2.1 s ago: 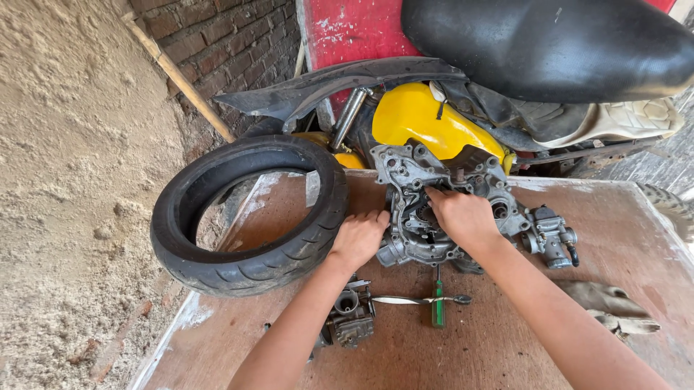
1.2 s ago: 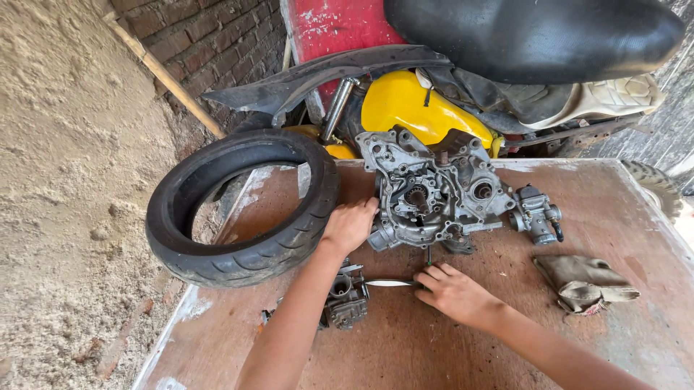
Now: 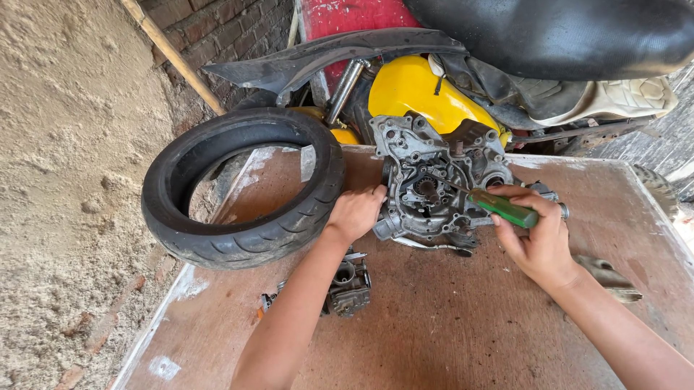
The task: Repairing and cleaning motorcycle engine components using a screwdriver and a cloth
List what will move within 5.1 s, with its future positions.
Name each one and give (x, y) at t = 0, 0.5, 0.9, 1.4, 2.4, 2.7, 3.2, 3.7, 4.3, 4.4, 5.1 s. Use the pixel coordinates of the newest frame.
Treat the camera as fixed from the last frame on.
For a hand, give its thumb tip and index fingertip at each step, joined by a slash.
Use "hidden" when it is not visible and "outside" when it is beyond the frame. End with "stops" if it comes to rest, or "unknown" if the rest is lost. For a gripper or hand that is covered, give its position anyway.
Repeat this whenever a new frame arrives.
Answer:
green-handled screwdriver: (488, 202) (481, 202) (467, 202) (458, 211) (472, 210) (506, 211) (488, 214) (451, 215) (418, 181) (417, 178) (416, 168)
dirty beige cloth: (605, 278) (605, 278) (605, 278) (605, 278) (586, 291) (579, 295) (572, 295) (563, 297) (558, 250) (557, 268) (557, 268)
left hand: (373, 200)/(373, 198) (379, 197)/(373, 197) (402, 129)/(387, 110) (421, 176)/(414, 160) (380, 186)/(372, 170) (378, 209)/(376, 199) (369, 201)/(366, 192) (365, 198)/(364, 188) (371, 202)/(367, 198) (370, 201)/(368, 196) (371, 195)/(369, 186)
right hand: (494, 216)/(523, 202) (488, 215)/(517, 198) (504, 209)/(491, 190) (492, 233)/(477, 210) (511, 222)/(507, 209) (535, 226)/(532, 205) (506, 226)/(514, 212) (484, 214)/(477, 202) (433, 186)/(429, 170) (432, 183)/(429, 169) (430, 179)/(428, 166)

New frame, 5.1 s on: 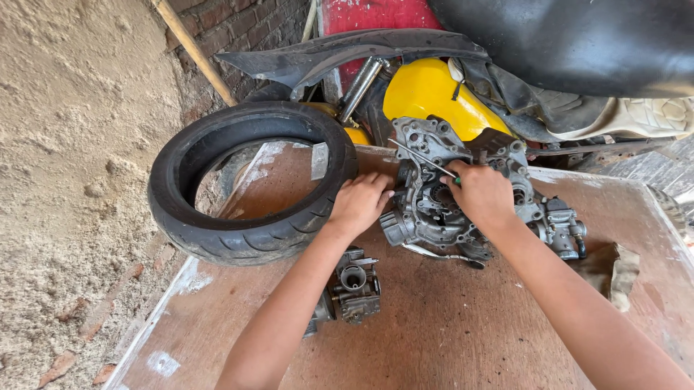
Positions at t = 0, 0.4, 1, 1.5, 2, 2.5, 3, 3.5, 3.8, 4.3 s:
green-handled screwdriver: (439, 169) (442, 165) (496, 197) (489, 204) (481, 202) (475, 211) (467, 196) (483, 220) (476, 220) (478, 225)
left hand: (388, 195)/(386, 185) (436, 191)/(438, 169) (441, 179)/(439, 169) stops
right hand: (452, 181)/(451, 168) (449, 181)/(451, 169) (502, 221)/(498, 190) (528, 229)/(514, 205) (518, 226)/(510, 204) (514, 235)/(497, 223) (485, 219)/(474, 196) (530, 248)/(508, 226) (495, 245)/(495, 238) (503, 249)/(495, 235)

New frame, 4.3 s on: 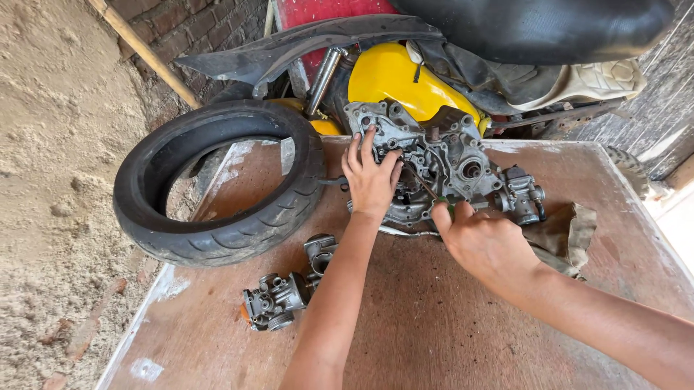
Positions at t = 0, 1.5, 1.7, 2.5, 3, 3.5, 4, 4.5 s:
green-handled screwdriver: (438, 202) (408, 222) (421, 214) (452, 203) (473, 192) (416, 187) (433, 193) (420, 212)
left hand: (403, 160)/(398, 152) (400, 161)/(398, 153) (399, 163)/(397, 155) (384, 154)/(359, 136) (391, 145)/(356, 138) (390, 148)/(354, 141) (387, 151)/(354, 140) (388, 147)/(364, 152)
right hand: (463, 221)/(455, 209) (417, 230)/(402, 228) (414, 219)/(422, 205) (448, 206)/(465, 200) (480, 203)/(492, 196) (427, 215)/(434, 217) (441, 195)/(454, 214) (430, 210)/(415, 213)

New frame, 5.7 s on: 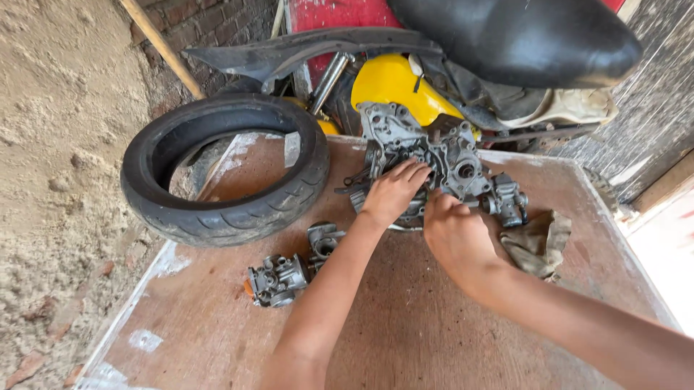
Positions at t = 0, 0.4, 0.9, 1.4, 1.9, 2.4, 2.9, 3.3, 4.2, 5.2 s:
green-handled screwdriver: (433, 186) (437, 195) (422, 207) (427, 217) (430, 185) (436, 197) (435, 204) (434, 218) (432, 200) (418, 225)
left hand: (418, 174)/(425, 169) (419, 172)/(424, 162) (412, 171)/(421, 158) (415, 173)/(421, 161) (422, 169)/(424, 162) (420, 169)/(428, 162) (407, 186)/(420, 165) (417, 187)/(428, 175) (419, 190)/(430, 181) (406, 189)/(419, 180)
right hand: (440, 214)/(443, 189) (454, 219)/(457, 214) (430, 207)/(411, 202) (432, 220)/(427, 209) (437, 205)/(440, 186) (445, 206)/(441, 198) (444, 202)/(432, 196) (439, 208)/(432, 205) (448, 221)/(442, 195) (419, 217)/(425, 197)

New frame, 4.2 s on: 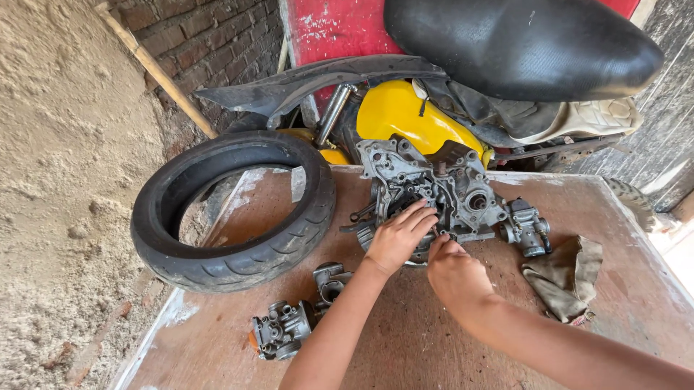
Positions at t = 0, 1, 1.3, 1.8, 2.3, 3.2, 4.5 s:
green-handled screwdriver: (437, 237) (422, 268) (432, 255) (435, 256) (439, 257) (440, 245) (459, 256)
left hand: (423, 226)/(434, 217) (409, 225)/(422, 216) (419, 225)/(428, 216) (417, 222)/(428, 213) (420, 215)/(425, 210) (365, 221)/(366, 197) (349, 212)/(350, 211)
right hand: (457, 260)/(448, 231) (422, 261)/(429, 235) (446, 280)/(431, 246) (432, 273)/(434, 256) (453, 261)/(425, 252) (463, 266)/(457, 237) (470, 263)/(462, 251)

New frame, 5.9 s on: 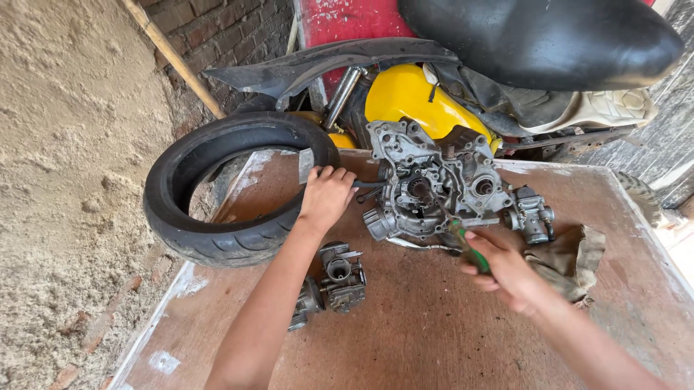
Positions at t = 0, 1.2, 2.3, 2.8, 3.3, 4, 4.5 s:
green-handled screwdriver: (460, 234) (466, 194) (456, 233) (446, 237) (452, 237) (446, 208) (469, 220)
left hand: (350, 187)/(347, 180) (352, 199)/(354, 184) (413, 193)/(400, 158) (418, 188)/(400, 158) (430, 200)/(433, 196) (401, 182)/(392, 182) (399, 205)/(385, 177)
right hand: (469, 239)/(454, 234) (499, 206)/(490, 204) (467, 233)/(453, 237) (451, 227)/(441, 231) (446, 228)/(443, 232) (473, 224)/(463, 211) (473, 238)/(482, 213)

